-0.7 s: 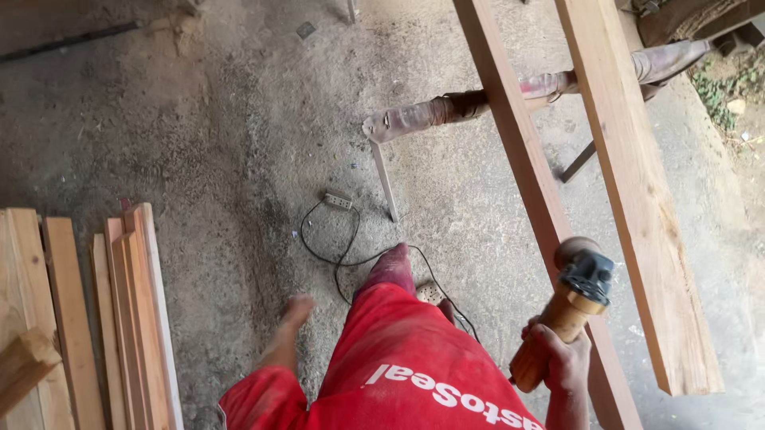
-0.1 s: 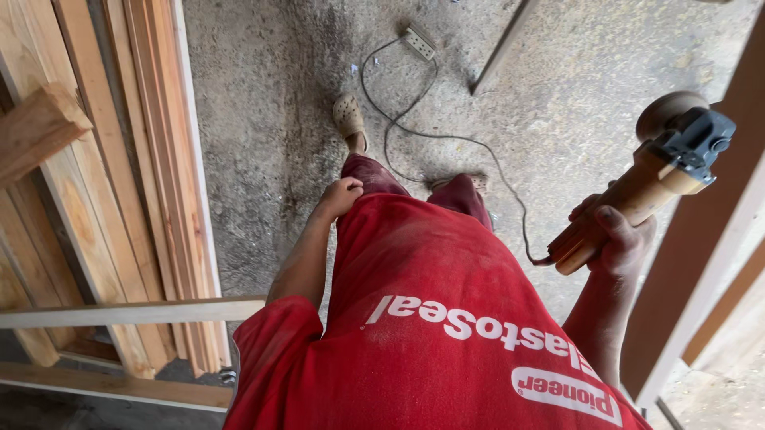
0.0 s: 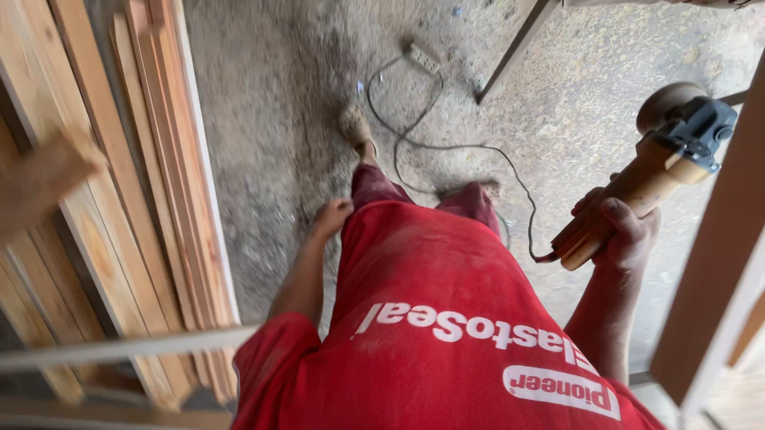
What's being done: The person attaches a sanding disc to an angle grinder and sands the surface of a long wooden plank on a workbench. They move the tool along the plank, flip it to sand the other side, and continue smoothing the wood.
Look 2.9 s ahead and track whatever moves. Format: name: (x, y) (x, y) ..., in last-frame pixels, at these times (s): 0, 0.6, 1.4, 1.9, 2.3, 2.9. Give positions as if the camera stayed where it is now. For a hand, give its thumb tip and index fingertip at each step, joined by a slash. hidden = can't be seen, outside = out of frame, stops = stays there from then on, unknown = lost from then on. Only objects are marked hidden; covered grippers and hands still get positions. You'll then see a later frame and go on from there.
yellow and black corded angle grinder: (642, 183) (552, 18) outside outside outside outside
left hand: (354, 204)/(354, 201) (206, 52)/(208, 43) outside outside outside outside
right hand: (612, 206)/(612, 183) (560, 15)/(536, 4) outside outside outside outside

